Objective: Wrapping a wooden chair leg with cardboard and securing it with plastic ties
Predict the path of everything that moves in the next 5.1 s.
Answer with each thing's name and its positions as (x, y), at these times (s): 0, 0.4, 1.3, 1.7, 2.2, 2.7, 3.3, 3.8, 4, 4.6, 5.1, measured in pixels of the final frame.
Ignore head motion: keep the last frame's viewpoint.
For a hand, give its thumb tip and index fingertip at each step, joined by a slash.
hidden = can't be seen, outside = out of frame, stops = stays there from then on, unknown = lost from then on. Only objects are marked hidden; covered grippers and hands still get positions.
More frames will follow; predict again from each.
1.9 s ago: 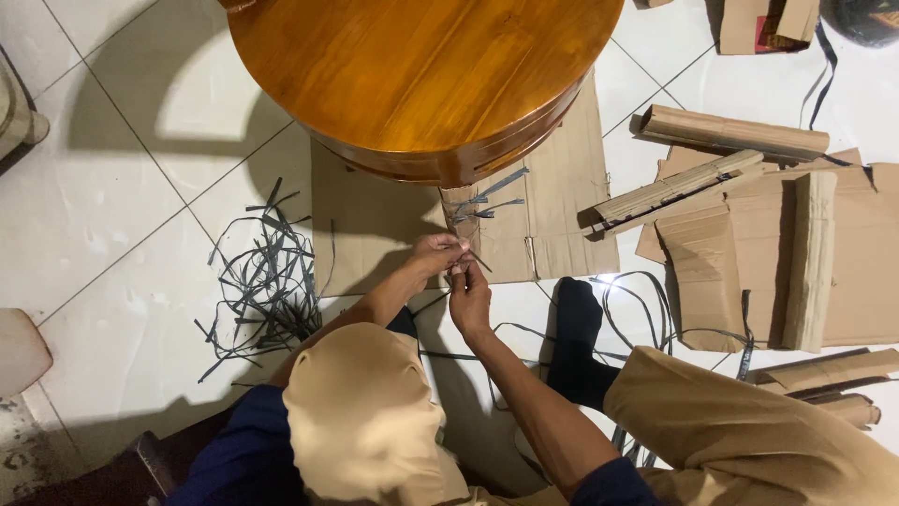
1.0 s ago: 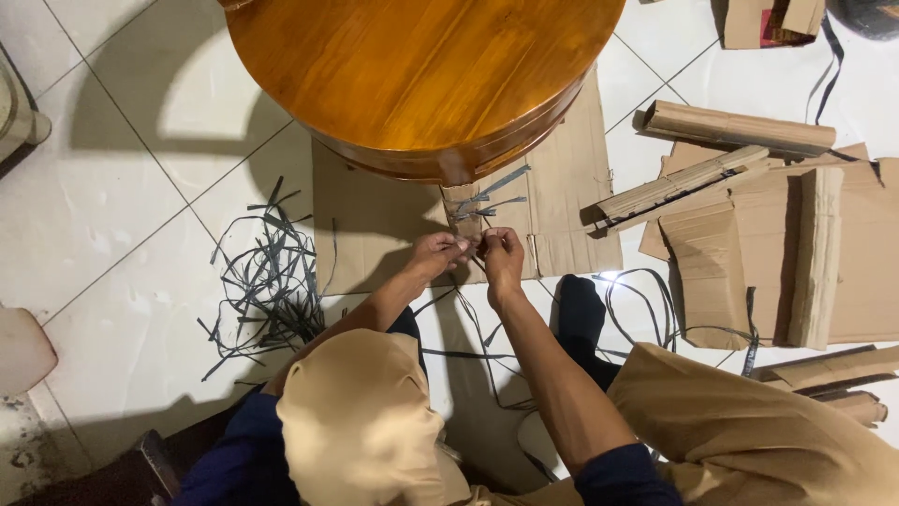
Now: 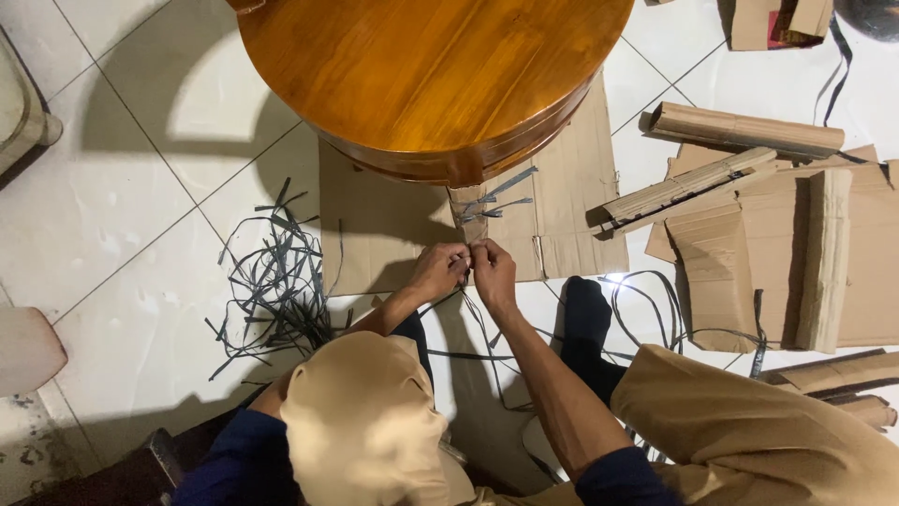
thin dark plastic tie: (469, 256) (476, 251) (471, 243) (475, 249) (476, 247) (475, 239) (465, 243) (483, 247) (483, 235) (469, 253) (473, 252)
left hand: (468, 263)/(469, 269) (473, 273)/(476, 273) (476, 228)/(470, 239) (471, 234)/(468, 234) (472, 243)/(464, 246) (475, 243)/(469, 246) (467, 246)/(465, 246) (463, 249)/(461, 250) (459, 251)/(457, 252) (457, 262)/(454, 264) (446, 260)/(442, 253)
right hand: (475, 245)/(466, 251) (472, 238)/(470, 252) (473, 240)/(471, 254) (480, 243)/(478, 256) (487, 241)/(485, 246) (475, 229)/(477, 239) (468, 237)/(473, 235) (516, 230)/(515, 233) (524, 219)/(519, 219) (490, 202)/(494, 195) (498, 199)/(494, 201)

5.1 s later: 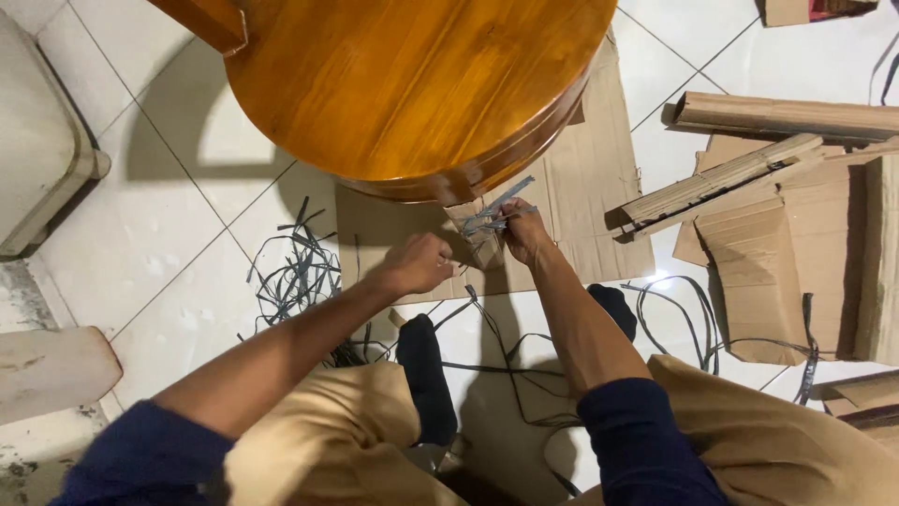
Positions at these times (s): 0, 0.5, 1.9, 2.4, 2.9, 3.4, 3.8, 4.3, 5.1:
thin dark plastic tie: (480, 259) (498, 237) stops
left hand: (450, 270)/(448, 261) (490, 238)/(469, 245) (489, 238)/(483, 239) (490, 232)/(486, 232) (495, 228)/(490, 228) (492, 231)/(486, 231) (493, 232)/(487, 232) (492, 235)/(485, 236) (492, 238)/(486, 239)
right hand: (506, 201)/(501, 204) (512, 202)/(505, 200) (509, 190)/(509, 194) (498, 228)/(495, 226) (505, 241)/(499, 245) (499, 251)/(496, 259) (504, 249)/(506, 249) (507, 245)/(504, 249) (505, 233)/(501, 243)

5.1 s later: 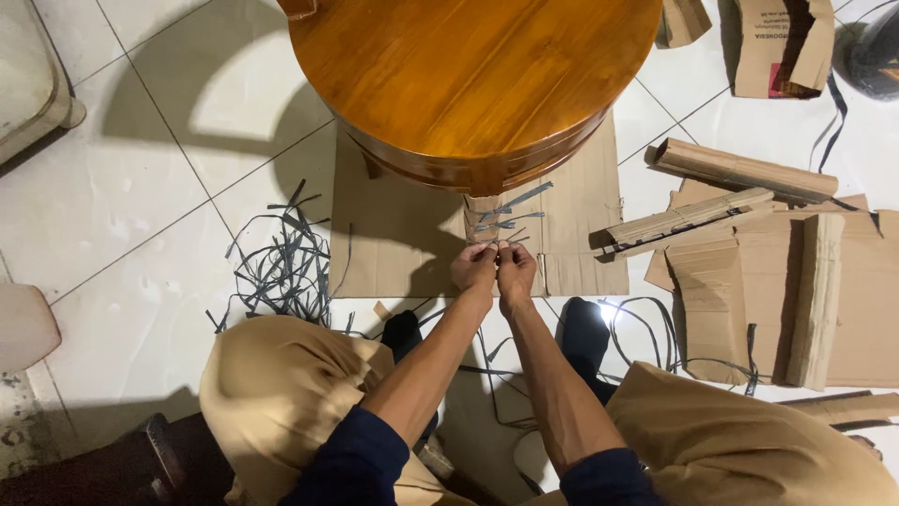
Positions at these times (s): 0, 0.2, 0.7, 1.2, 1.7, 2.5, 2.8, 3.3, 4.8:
thin dark plastic tie: (348, 259) (348, 259) (348, 259) (348, 259) (348, 259) (348, 259) (348, 259) (349, 255) (474, 271)
left hand: (493, 243)/(487, 244) (493, 246)/(487, 247) (486, 246)/(485, 245) (473, 251)/(469, 245) (442, 293)/(440, 285) (462, 313)/(462, 304) (410, 279)/(395, 270) (385, 264)/(375, 261) (457, 266)/(444, 263)
right hand: (503, 242)/(498, 250) (503, 239)/(496, 247) (508, 236)/(504, 243) (531, 255)/(529, 253) (500, 300)/(500, 299) (495, 318)/(490, 310) (491, 314)/(485, 306) (488, 306)/(480, 299) (489, 260)/(488, 261)

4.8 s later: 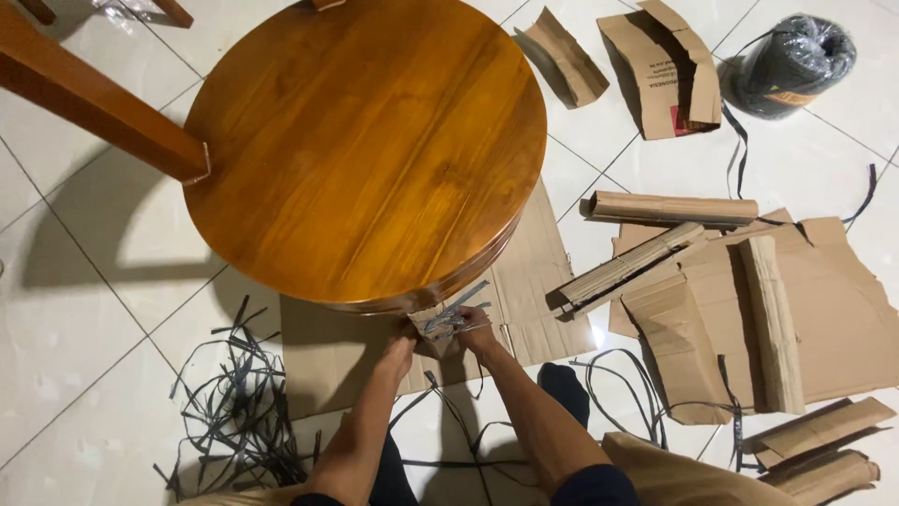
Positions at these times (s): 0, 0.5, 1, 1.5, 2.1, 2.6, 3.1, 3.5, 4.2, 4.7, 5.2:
thin dark plastic tie: (433, 344) (434, 358) (437, 380) (427, 387) (436, 386) (441, 407) (446, 387) (449, 372) (446, 348) (434, 340) (448, 332)
left hand: (422, 331)/(410, 329) (417, 328)/(419, 332) (423, 356)/(427, 357) (429, 364)/(429, 371) (439, 375)/(439, 380) (442, 380)/(437, 387) (435, 367)/(435, 364) (440, 342)/(439, 364) (414, 341)/(422, 335) (407, 354)/(405, 356) (446, 344)/(443, 349)
right hand: (450, 325)/(449, 325) (462, 344)/(451, 341) (454, 359)/(444, 351) (446, 355)/(439, 348) (440, 354)/(438, 349) (444, 378)/(434, 376) (452, 374)/(451, 374) (454, 368)/(448, 368) (480, 326)/(475, 327) (473, 307)/(474, 308) (466, 295)/(467, 303)

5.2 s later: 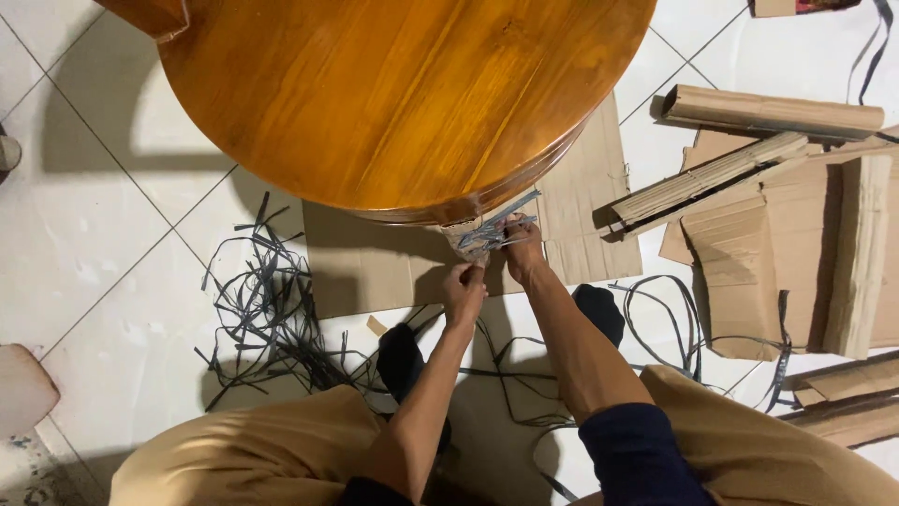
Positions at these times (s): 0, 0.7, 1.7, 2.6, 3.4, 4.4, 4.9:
thin dark plastic tie: (486, 259) (484, 264) (483, 275) (482, 277) (480, 278) (501, 272) (501, 272)
left hand: (480, 265)/(477, 269) (474, 259)/(468, 262) (477, 256)/(469, 255) (479, 263)/(471, 262) (475, 275)/(472, 269) (374, 220)/(371, 212) (250, 240)/(253, 233)
right hand: (508, 213)/(507, 222) (488, 262)/(494, 254) (473, 274)/(472, 281) (479, 270)/(477, 276) (482, 266)/(478, 274) (624, 120)/(637, 118) (499, 278)/(474, 212)

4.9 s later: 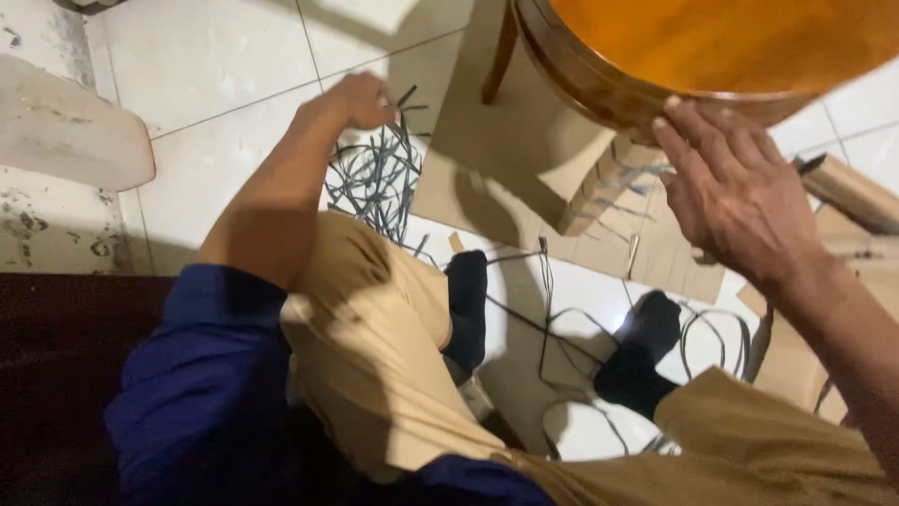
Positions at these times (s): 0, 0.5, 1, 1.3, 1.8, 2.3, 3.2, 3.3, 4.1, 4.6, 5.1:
grey plastic tie strip: hidden hidden (396, 169) (399, 87) (601, 131) (633, 117) (807, 47) (883, 39) (717, 173) (708, 148) (677, 189)
left hand: (388, 117)/(388, 114) (379, 192)/(381, 201) (390, 181)/(392, 179) (381, 94)/(393, 78) (584, 150)/(596, 145) (561, 99)/(562, 100) (630, 45)/outside (702, 54)/outside (758, 216)/(859, 107) (648, 150)/(637, 177) (628, 186)/(616, 215)
right hand: (664, 180)/(669, 119) (629, 132)/(649, 67) (622, 142)/(650, 60) (619, 162)/(643, 64) (600, 141)/(599, 124) (713, 144)/(709, 165) outside outside (757, 195)/(744, 203) (759, 198)/(741, 189) (707, 200)/(684, 218)

